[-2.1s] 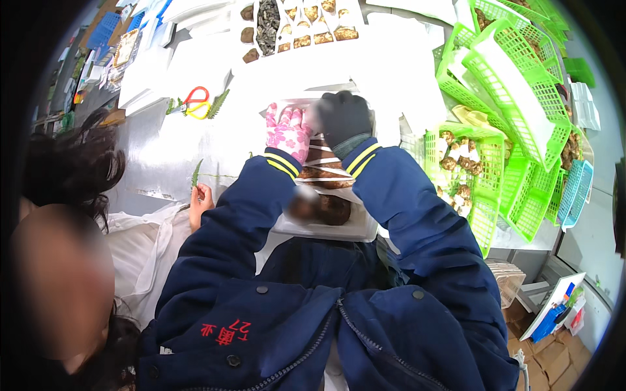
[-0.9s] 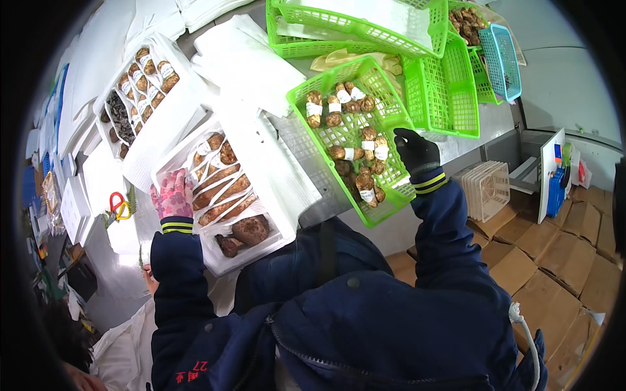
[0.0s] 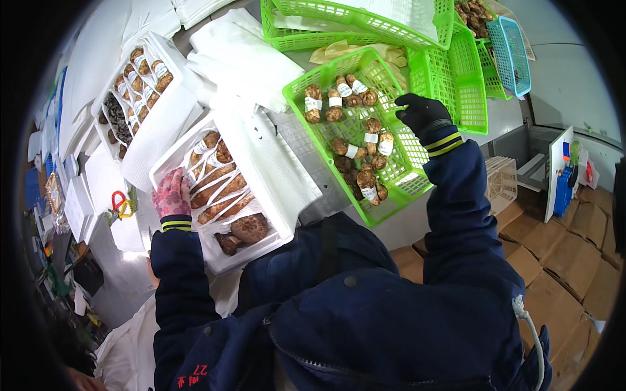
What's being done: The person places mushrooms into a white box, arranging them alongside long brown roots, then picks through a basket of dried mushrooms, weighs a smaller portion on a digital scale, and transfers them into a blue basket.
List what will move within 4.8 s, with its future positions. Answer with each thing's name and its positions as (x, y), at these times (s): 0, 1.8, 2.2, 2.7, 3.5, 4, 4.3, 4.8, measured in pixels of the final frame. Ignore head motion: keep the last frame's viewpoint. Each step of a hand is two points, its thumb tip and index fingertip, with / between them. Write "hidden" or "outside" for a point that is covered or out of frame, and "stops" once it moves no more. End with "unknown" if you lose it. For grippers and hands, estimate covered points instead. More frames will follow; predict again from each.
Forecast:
large brown mushroom with white label band: hidden (329, 160) (215, 200) (176, 166) (177, 172) (165, 176) (314, 80) (377, 135)
white foam box of mushrooms and long roots: (221, 189) (227, 193) (235, 189) stops
green basket of labeled mushrooms: (360, 135) (229, 175) stops
left hand: (185, 182)/(180, 169) (202, 187)/(196, 169) (221, 201)/(213, 181) (190, 176)/(178, 173) (195, 183)/(185, 182) (194, 184)/(180, 182) (180, 189)/(173, 180) (203, 162)/(200, 156)
right hand: (396, 116)/(395, 104) (348, 177)/(344, 158) (248, 193)/(225, 185) (206, 149)/(191, 148) (204, 156)/(193, 155) (193, 159)/(184, 156) (317, 110)/(324, 92) (377, 139)/(381, 127)

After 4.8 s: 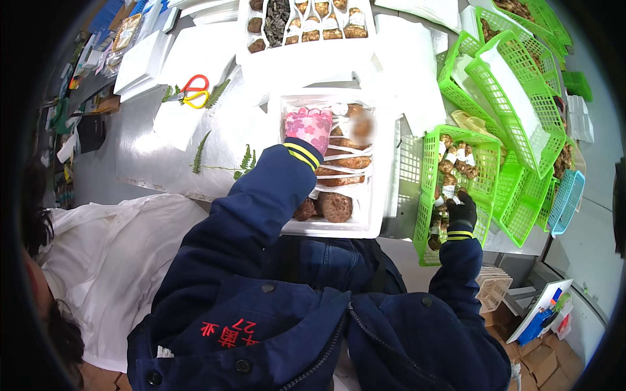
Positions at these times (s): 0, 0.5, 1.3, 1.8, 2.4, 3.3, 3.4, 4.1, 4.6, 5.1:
large brown mushroom with white label band: (451, 198) hidden hidden hidden hidden (455, 224) stops
left hand: (327, 122)/(325, 114) (327, 123)/(328, 115) (324, 127)/(321, 118) (319, 125)/(318, 112) (331, 121)/(337, 113) (336, 117)/(335, 108) (338, 117)/(337, 108) stops
right hand: (450, 202)/(457, 194) (366, 134)/(362, 125) (341, 115)/(340, 113) (369, 126)/(364, 114) (381, 164)/(376, 151) (376, 166)/(369, 154) (376, 166)/(369, 154) (374, 165)/(367, 154) (370, 149)/(367, 138) (371, 147)/(368, 137)

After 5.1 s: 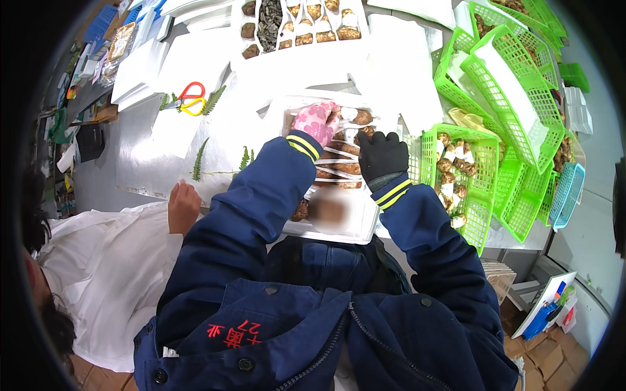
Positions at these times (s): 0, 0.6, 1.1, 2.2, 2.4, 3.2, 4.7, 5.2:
brown mushroom with white label band: (352, 115) (352, 116) (356, 117) (356, 114) (355, 114) (353, 115) (334, 115) (352, 116)
left hand: (337, 120)/(336, 109) (333, 117)/(333, 112) (342, 126)/(340, 115) (336, 118)/(344, 110) (332, 121)/(342, 110) (336, 123)/(341, 112) (314, 124)/(315, 113) (299, 126)/(302, 115)
right hand: (368, 148)/(365, 139) (367, 149)/(364, 139) (368, 148)/(364, 139) (367, 147)/(362, 136) (366, 148)/(362, 134) (364, 144)/(363, 133) (346, 121)/(343, 113) (497, 196)/(496, 195)

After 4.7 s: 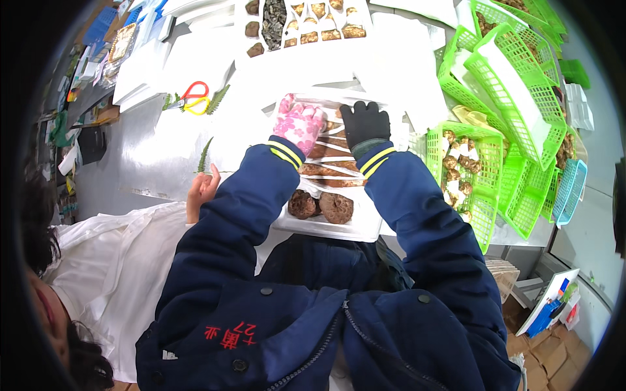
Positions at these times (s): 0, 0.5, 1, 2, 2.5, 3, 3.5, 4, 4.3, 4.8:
brown mushroom with white label band: (338, 113) (357, 114) stops
small brown mushroom with white label band: hidden (467, 196) (458, 187) (310, 111) (314, 113) (319, 114) (312, 115) stops
left hand: (319, 122)/(320, 112) (304, 125)/(307, 114) (297, 122)/(301, 112) (309, 133)/(310, 120) (304, 118)/(304, 104) (301, 125)/(308, 109) (332, 151)/(343, 135) (417, 252)/(423, 241) (421, 267)/(429, 256) (400, 263)/(404, 253)
right hand: (351, 119)/(348, 111) (501, 192)/(501, 191) (457, 171)/(463, 156) (332, 117)/(323, 112) (330, 114)/(322, 108) (391, 121)/(386, 112) (436, 201)/(436, 194) (458, 221)/(457, 215) (457, 226)/(455, 221) (446, 219)/(444, 214)

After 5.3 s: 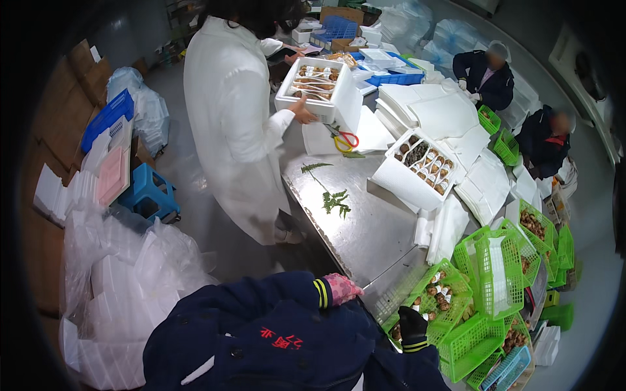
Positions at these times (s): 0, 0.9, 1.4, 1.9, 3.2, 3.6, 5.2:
green basket lined with white paper: (498, 272) (498, 272) (498, 272) (498, 272) (498, 272) (498, 272) (503, 260)
left hand: (352, 298)/(362, 294) (342, 298)/(349, 294) (358, 312)/(365, 309) (359, 319)/(365, 315) (364, 312)/(369, 308) (355, 287)/(360, 285) (485, 247)/(483, 246)
right hand: (401, 314)/(402, 309) (432, 353)/(442, 352) (423, 358)/(426, 358) (410, 335)/(418, 324) (396, 322)/(400, 316) (393, 307)/(395, 304) outside

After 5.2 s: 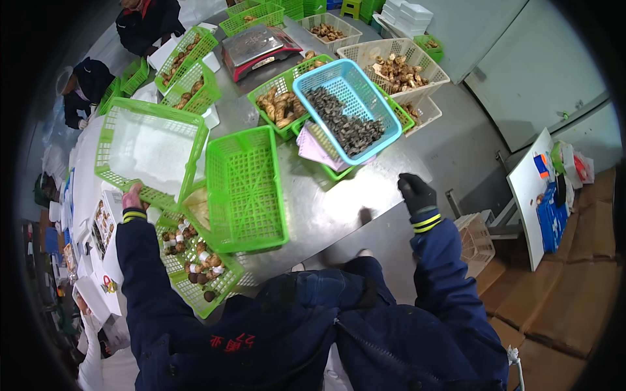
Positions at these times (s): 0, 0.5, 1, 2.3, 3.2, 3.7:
green basket lined with white paper: (152, 154) (347, 81) (410, 19) (422, 6) (383, 26) (388, 86)
left hand: (142, 182)/(143, 182) (319, 128)/(310, 121) (339, 135)/(310, 127) (397, 45)/(387, 37) (412, 62)/(406, 66) (446, 81)/(448, 92)
right hand: (402, 185)/(403, 180) (428, 167)/(414, 133) (448, 74)/(449, 68) (446, 32)/(445, 32) (367, 9)/(360, 8) (256, 37)/(242, 31)

